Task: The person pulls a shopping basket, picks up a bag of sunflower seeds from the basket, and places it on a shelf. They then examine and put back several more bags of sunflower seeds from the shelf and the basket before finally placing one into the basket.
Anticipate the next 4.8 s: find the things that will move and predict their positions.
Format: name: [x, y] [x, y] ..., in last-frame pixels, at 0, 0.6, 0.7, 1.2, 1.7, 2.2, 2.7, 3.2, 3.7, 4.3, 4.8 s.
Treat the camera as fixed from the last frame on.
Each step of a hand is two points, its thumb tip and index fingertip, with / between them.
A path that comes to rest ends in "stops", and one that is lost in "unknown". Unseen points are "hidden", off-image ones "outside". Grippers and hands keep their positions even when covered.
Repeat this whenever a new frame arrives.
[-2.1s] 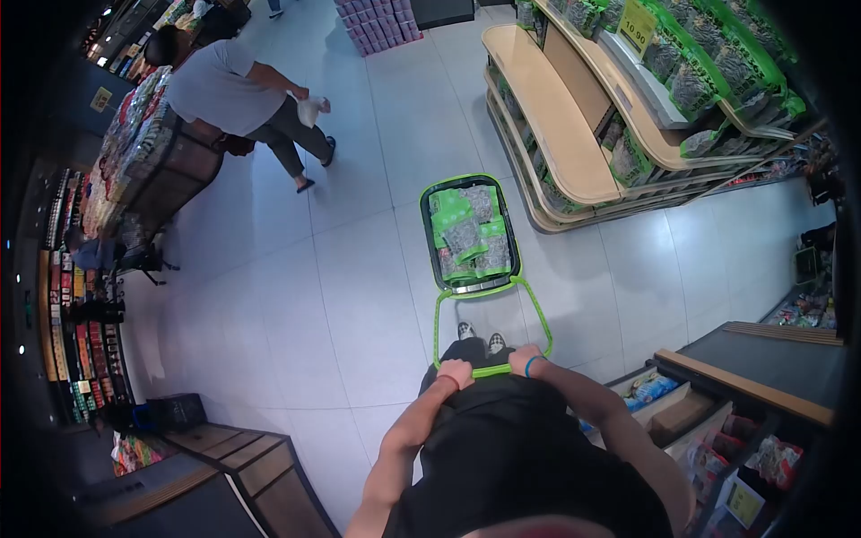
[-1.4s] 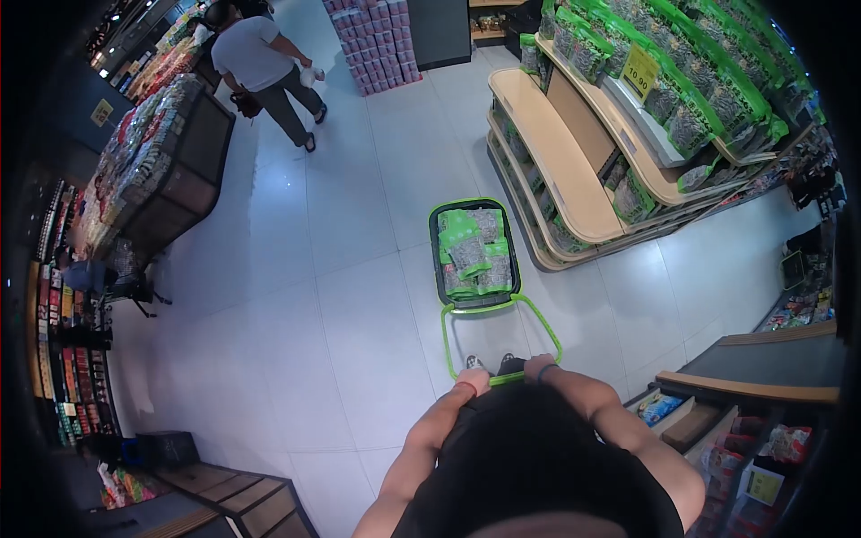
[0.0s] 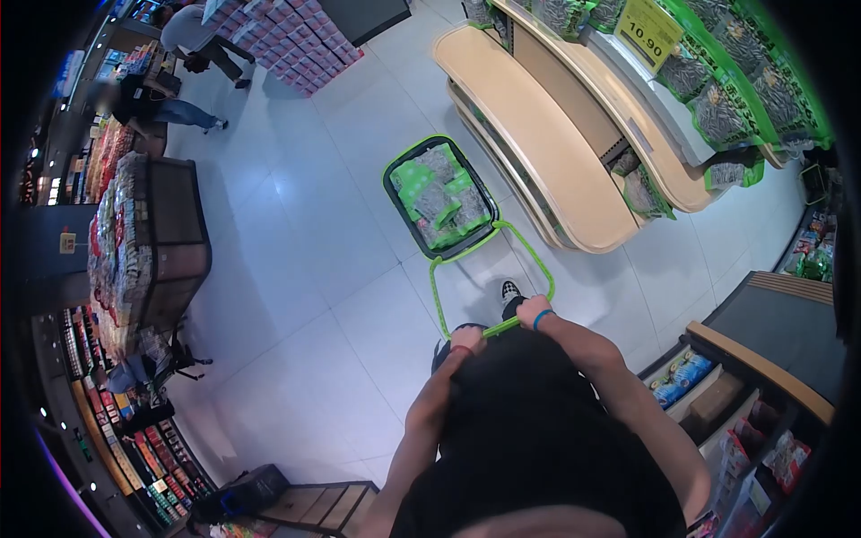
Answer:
green shopping basket: [441, 198] [409, 160] [408, 156] [400, 139] [408, 135] [412, 156] [419, 171] stops
green bag of sunflower seeds: [428, 195] [428, 195] [428, 195] [428, 195] [428, 195] [428, 195] [410, 196] [409, 208] [391, 142] [361, 146] [361, 127]
left hand: [483, 337]/[479, 337] [444, 278]/[438, 275] [437, 266]/[431, 265] [378, 169]/[373, 171] [351, 133]/[345, 120] [358, 135]/[358, 125] [369, 146]/[369, 134] [358, 147]/[358, 141] [338, 108]/[346, 106] [299, 109]/[312, 107] [297, 101]/[312, 98]
right hand: [525, 321]/[527, 318] [487, 261]/[491, 255] [480, 248]/[484, 242] [427, 141]/[434, 121] [474, 211]/[479, 216] [405, 204]/[403, 208] [408, 155]/[423, 147] [398, 175]/[410, 171] [313, 117]/[327, 101] [305, 123]/[318, 121] [302, 121]/[324, 112]

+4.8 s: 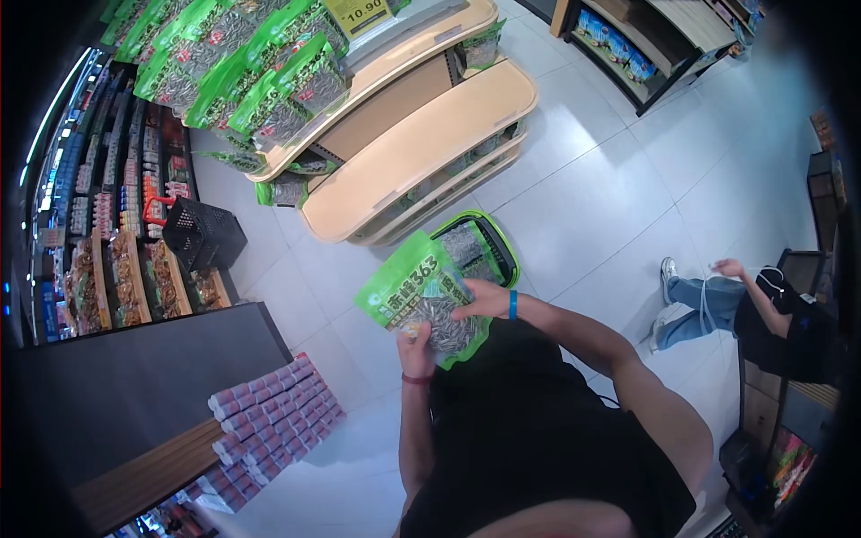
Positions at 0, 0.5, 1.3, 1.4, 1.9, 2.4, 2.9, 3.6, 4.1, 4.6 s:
green bag of sunflower seeds: [428, 301] [402, 288] [349, 312] [350, 311] [372, 319] [361, 282] [323, 245] [311, 198] [304, 188] [299, 188]
left hand: [428, 323]/[423, 308] [398, 313]/[394, 298] [337, 330]/[334, 317] [334, 327]/[331, 315] [350, 332]/[349, 326] [341, 294]/[339, 295] [299, 247]/[301, 244] [295, 206]/[296, 206] [289, 202]/[288, 202] [291, 211]/[285, 203]
right hand: [454, 318]/[441, 295] [428, 312]/[420, 288] [357, 339]/[363, 317] [357, 337]/[365, 316] [394, 333]/[398, 322] [381, 297]/[386, 291] [335, 252]/[342, 243] [320, 194]/[321, 186] [309, 184]/[313, 176] [298, 187]/[323, 176]

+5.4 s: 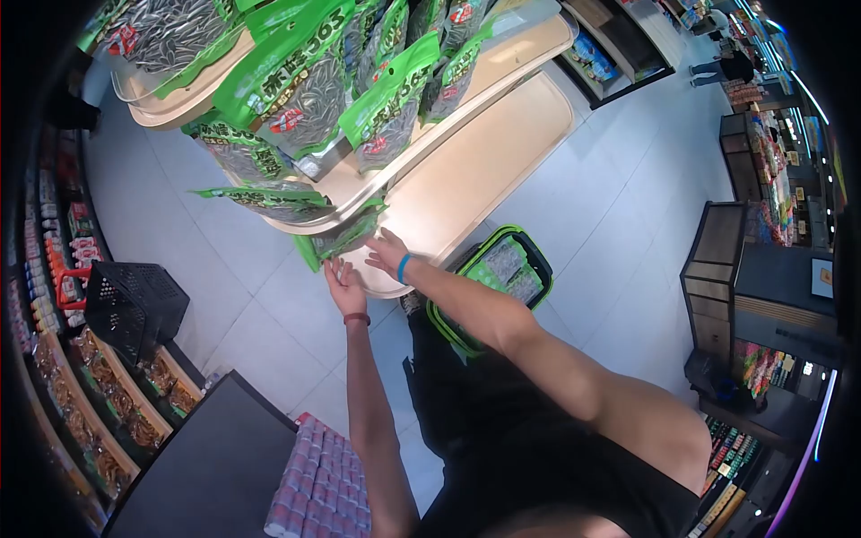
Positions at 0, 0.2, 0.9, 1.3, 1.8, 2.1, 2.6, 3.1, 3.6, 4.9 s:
green bag of sunflower seeds: [474, 309] [474, 309] [474, 309] [474, 309] [474, 309] [474, 309] [474, 309] [474, 309] [481, 308] [544, 329]
left hand: [350, 273]/[328, 260] [357, 284]/[342, 273] [427, 397]/[424, 396] [444, 391]/[439, 391] [446, 387]/[439, 387] [442, 384]/[438, 384] [445, 389]/[440, 390] [447, 379]/[444, 375] [471, 297]/[463, 281] [561, 384]/[556, 363]
right hand: [366, 243]/[383, 230] [386, 260]/[395, 246] [563, 368]/[559, 368] [550, 365]/[546, 365] [547, 372]/[543, 373] [552, 370]/[548, 371] [552, 371]/[548, 372] [538, 363]/[534, 365] [508, 380]/[503, 383] [593, 349]/[583, 353]

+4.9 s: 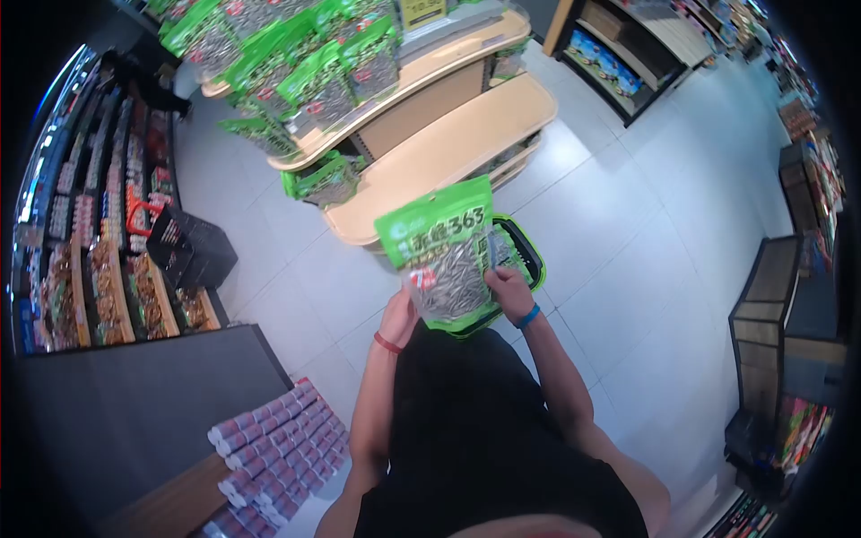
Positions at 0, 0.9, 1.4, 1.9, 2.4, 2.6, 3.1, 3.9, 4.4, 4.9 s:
green bag of sunflower seeds: [444, 256] [395, 281] [385, 231] [361, 239] [368, 257] [367, 258] [362, 255] [352, 229] [347, 208] [355, 209]
left hand: [419, 286]/[431, 275] [387, 312]/[387, 300] [355, 255]/[361, 243] [340, 268]/[343, 255] [353, 290]/[354, 277] [352, 293]/[354, 280] [344, 287]/[345, 273] [325, 256]/[329, 245] [320, 229]/[322, 223] [331, 229]/[334, 221]
right hand: [485, 274]/[478, 281] [421, 306]/[410, 286] [389, 243]/[391, 232] [367, 250]/[369, 241] [376, 270]/[378, 261] [375, 272]/[376, 263] [368, 267]/[371, 261] [353, 239]/[366, 231] [342, 222]/[361, 197] [349, 219]/[373, 193]

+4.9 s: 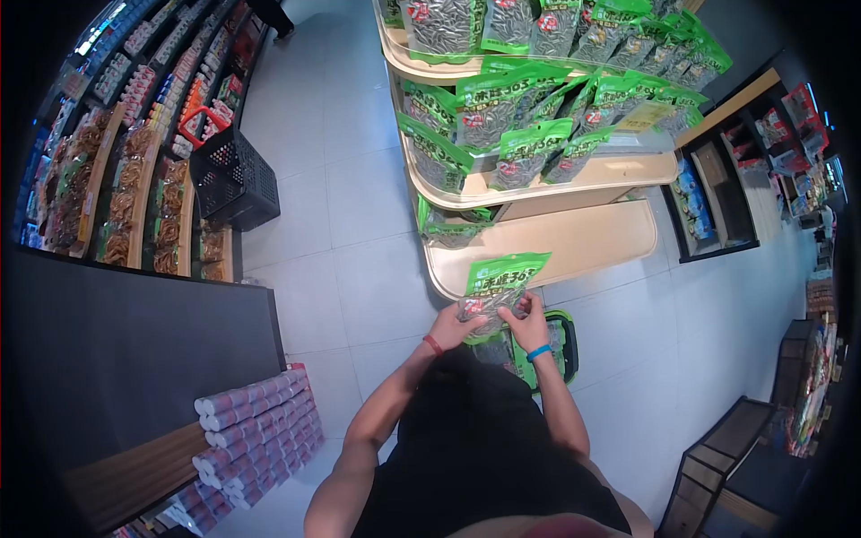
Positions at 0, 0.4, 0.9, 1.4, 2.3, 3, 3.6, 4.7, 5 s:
green bag of sunflower seeds: [496, 293] [501, 296] [504, 240] [503, 230] [497, 226] [505, 229] stops
left hand: [485, 319]/[483, 305] [485, 311]/[485, 286] [438, 309]/[433, 297] [394, 353]/[397, 353] [395, 367]/[398, 367] [401, 374]/[406, 376] [439, 318]/[440, 321] [452, 370]/[451, 373] [497, 356]/[490, 357]
right hand: [500, 312]/[526, 293] [534, 287]/[535, 269] [525, 237]/[523, 235] [524, 218]/[524, 217] [510, 214]/[509, 211] [524, 302]/[526, 302] [517, 423]/[512, 423] [544, 389]/[542, 392] [535, 382]/[529, 384]

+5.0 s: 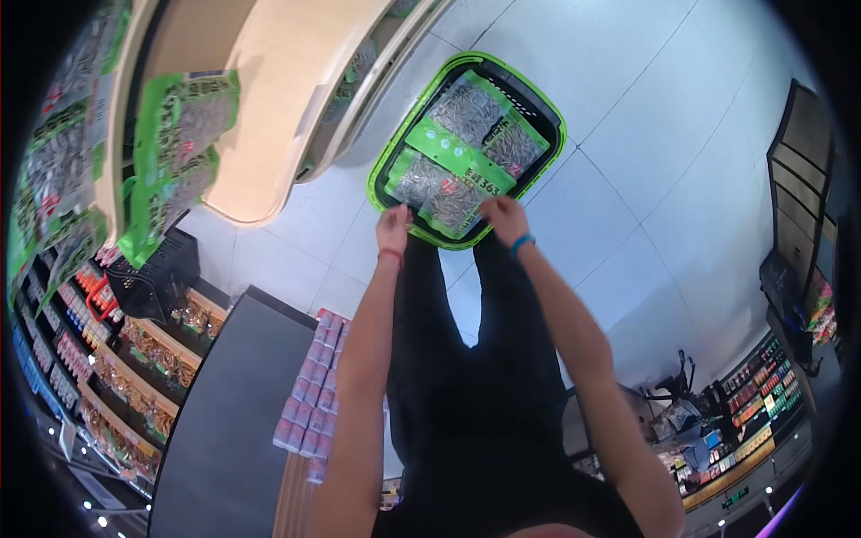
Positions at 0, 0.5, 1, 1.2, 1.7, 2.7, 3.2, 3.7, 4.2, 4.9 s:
green bag of sunflower seeds: [457, 120] [463, 120] [501, 527] hidden hidden hidden hidden hidden hidden hidden
left hand: [404, 207]/[403, 209] [441, 142]/[437, 138] outside unknown
right hand: [488, 203]/[484, 210] [517, 262]/[507, 265] [614, 507]/[719, 465] unknown

